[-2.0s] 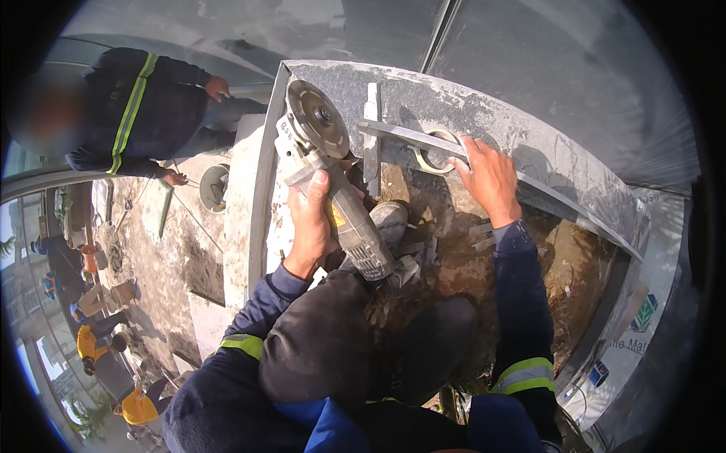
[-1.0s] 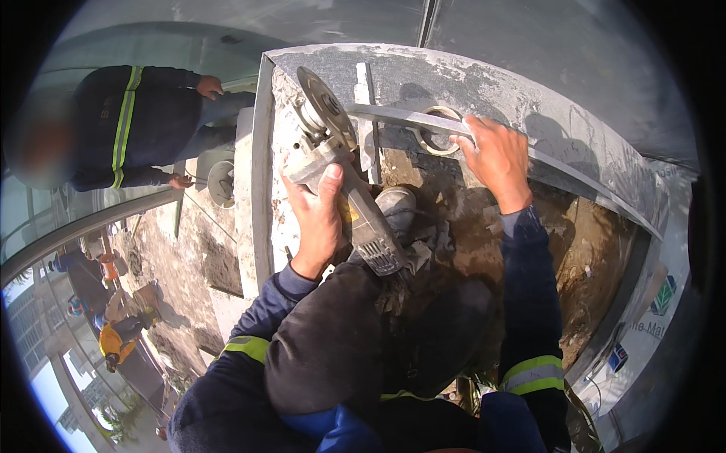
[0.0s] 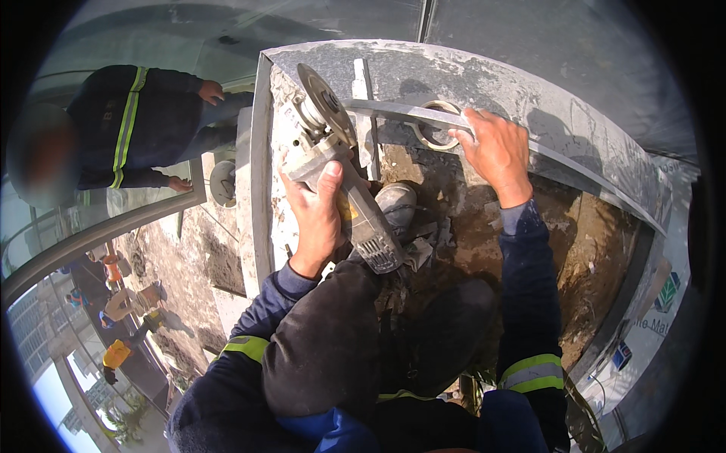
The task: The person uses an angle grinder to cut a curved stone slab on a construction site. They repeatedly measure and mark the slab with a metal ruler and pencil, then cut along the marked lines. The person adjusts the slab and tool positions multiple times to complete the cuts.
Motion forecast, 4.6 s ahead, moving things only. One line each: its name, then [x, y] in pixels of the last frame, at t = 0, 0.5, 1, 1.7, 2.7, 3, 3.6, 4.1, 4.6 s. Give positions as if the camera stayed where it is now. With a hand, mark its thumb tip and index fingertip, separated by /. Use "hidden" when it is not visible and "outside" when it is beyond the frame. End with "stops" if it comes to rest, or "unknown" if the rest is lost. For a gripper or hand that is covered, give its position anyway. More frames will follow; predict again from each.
angle grinder: [345, 178] [343, 179] [341, 179] [332, 181] [334, 187] [374, 187] [595, 257] [566, 234] [562, 230]
long grey stone strip: [531, 148] [531, 149] [533, 148] [532, 148] [554, 158] [582, 176] [566, 176] [547, 142] [538, 140]
left hand: [331, 162]/[315, 145] [329, 162]/[318, 145] [326, 161]/[312, 142] [329, 170]/[333, 157] [301, 167]/[336, 145] [333, 164]/[371, 130] [447, 132]/[448, 78] [368, 112]/[361, 94] [350, 109]/[341, 93]
right hand: [455, 132]/[468, 111] [454, 131]/[466, 111] [454, 132]/[468, 110] [454, 131]/[467, 110] [488, 141]/[507, 102] [383, 269]/[410, 208] [562, 255]/[569, 251] [550, 227]/[547, 235] [547, 223]/[546, 230]

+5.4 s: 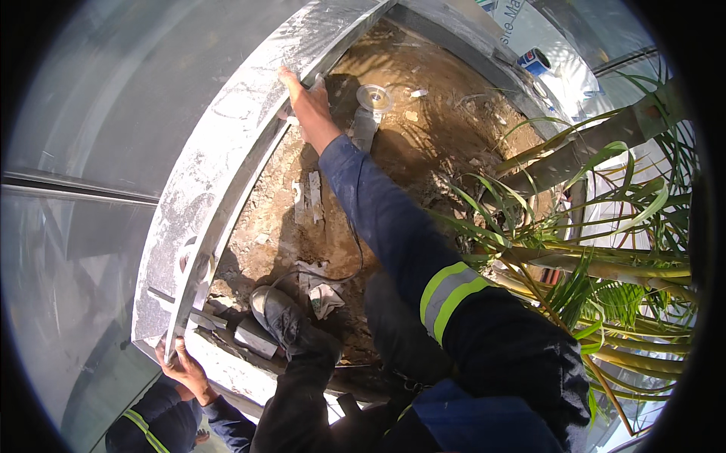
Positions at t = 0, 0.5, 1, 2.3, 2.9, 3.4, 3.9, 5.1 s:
long grey stone strip: [255, 147] [303, 168] [309, 178] [300, 177] [293, 172] [285, 167] [289, 199] [299, 166]
right hand: [282, 71]/[317, 83] [313, 120]/[316, 122] [320, 135]/[322, 137] [316, 117]/[320, 114] [306, 114]/[316, 110] [302, 111]/[318, 106] [319, 104]/[327, 105] [307, 98]/[311, 97]

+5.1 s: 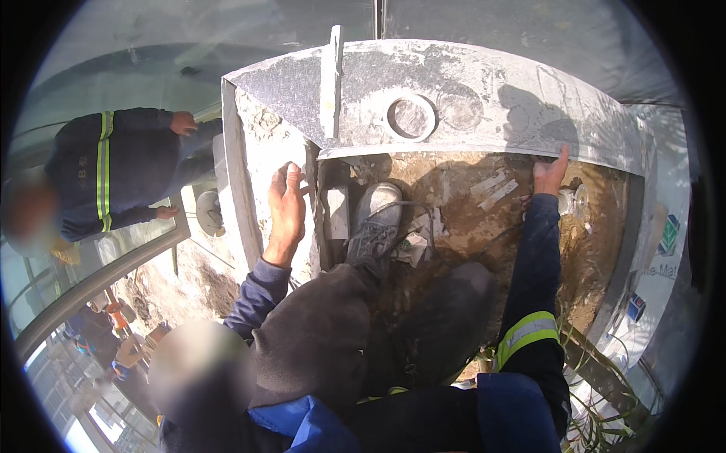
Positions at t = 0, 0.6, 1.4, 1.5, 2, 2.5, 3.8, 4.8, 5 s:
long grey stone strip: [488, 147] [476, 147] [474, 146] [472, 144] [475, 144] [478, 145] [488, 174] [508, 101] [508, 108]
left hand: [293, 166]/[295, 163] [341, 155]/[329, 142] [321, 155]/[328, 143] [321, 154]/[331, 146] [325, 157]/[320, 150] [325, 154]/[319, 146] [286, 205]/[290, 190] [237, 119]/[245, 106] [245, 121]/[253, 108]
right hand: [565, 144]/[559, 141] [560, 141]/[556, 134] [549, 146]/[558, 136] [558, 141]/[555, 134] [569, 140]/[559, 132] [569, 140]/[558, 133] [560, 159]/[558, 162] [569, 103]/[569, 101] [564, 102]/[568, 102]

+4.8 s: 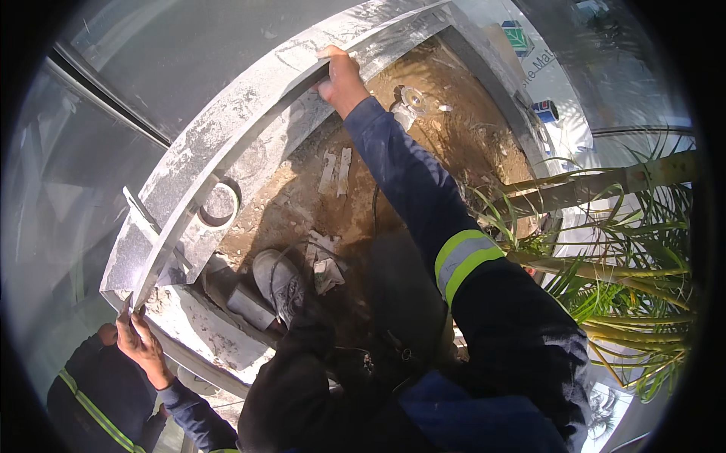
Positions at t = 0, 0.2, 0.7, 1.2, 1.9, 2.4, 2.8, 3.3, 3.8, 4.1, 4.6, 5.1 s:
long grey stone strip: [267, 111] [274, 114] [257, 127] [247, 142] [239, 149] [208, 173] [209, 170] [219, 164] [214, 171] [217, 178] [206, 194] [203, 197]
dark pencil: [272, 380] [272, 380] [272, 380] [272, 380] [272, 380] [282, 383] [236, 367] [164, 269] [187, 300] [174, 297] [179, 285] [177, 285]
left hand: [131, 314]/[128, 299] [136, 309]/[133, 295] [138, 308]/[136, 291] [148, 295]/[143, 282] [144, 289]/[139, 272] [140, 290]/[142, 277] [138, 290]/[135, 275] [138, 292]/[135, 277] [140, 296]/[137, 278] [140, 297]/[136, 276] [139, 294]/[137, 275] [137, 301]/[136, 280]
right hand: [323, 50]/[324, 47] [319, 54]/[326, 48] [317, 55]/[321, 54] [320, 50]/[329, 49] [255, 352]/[233, 353] [277, 363]/[276, 360] [250, 345]/[241, 350] [190, 249]/[179, 238] [192, 279]/[184, 268] [181, 264]/[169, 270] [171, 269]/[161, 283] [166, 268]/[158, 281]

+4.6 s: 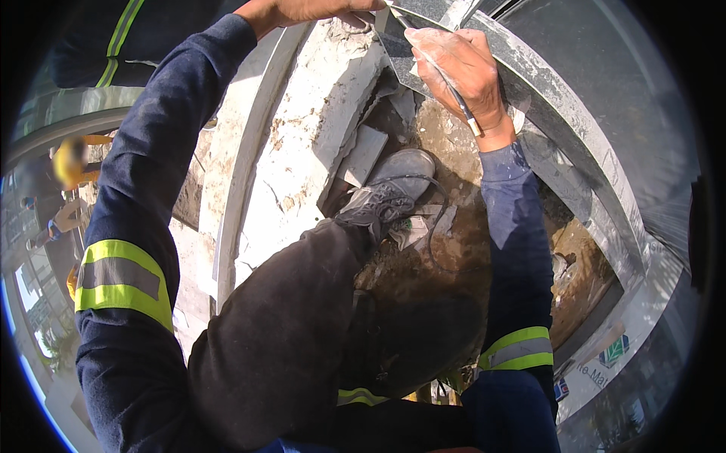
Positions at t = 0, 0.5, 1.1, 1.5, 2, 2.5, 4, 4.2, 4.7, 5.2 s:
angle grinder: [560, 265] [560, 265] [560, 265] [560, 265] [560, 265] [560, 265] [560, 265] [560, 265] [560, 265] [540, 260]
long grey stone strip: [544, 113] [541, 109] [543, 109] [541, 108] [546, 112] [542, 109] [552, 117] [556, 128] [576, 158] [569, 155]
dark pencil: [438, 71] [425, 66] [427, 65] [427, 65] [434, 65] [427, 67] [292, 141] stops
left hand: [384, 7]/[401, 5] [376, 4]/[392, 4] [377, 5]/[393, 5] [379, 3]/[392, 3] [387, 2]/[401, 4] [381, 1]/[396, 3] [362, 5]/outside [389, 18]/outside [520, 97]/[514, 77] [519, 100]/[529, 79]
right hand: [422, 54]/[410, 40] [414, 46]/[401, 35] [418, 45]/[408, 37] [415, 46]/[404, 35] [422, 46]/[412, 36] [412, 48]/[401, 36] [520, 101]/[545, 59] [537, 120]/[553, 87] [565, 256]/[581, 255] [539, 249]/[538, 257]

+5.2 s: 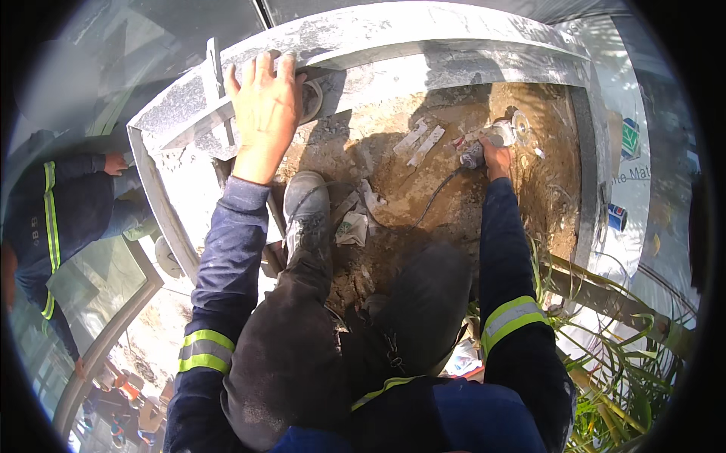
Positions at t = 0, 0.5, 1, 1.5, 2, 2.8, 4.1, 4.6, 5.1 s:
angle grinder: [490, 142] [514, 148] [461, 79] [234, 166] [195, 252] [178, 246] [189, 210] stops
long grey stone strip: [386, 59] [371, 60] [382, 61] [382, 61] [382, 61] [382, 61] [362, 56] [372, 56] [370, 57]
left hand: [300, 77]/[288, 56] [296, 84]/[299, 61] [327, 88]/[306, 58] [151, 186]/[213, 129] [147, 272]/[167, 226] [143, 276]/[162, 222] [172, 195]/[157, 201] stops
right hand: [479, 136]/[486, 142] [508, 146]/[503, 138] [441, 139]/[437, 93] [279, 231]/[256, 166] [263, 279]/[245, 227] [241, 276]/[219, 228] [297, 86]/[301, 61] stops

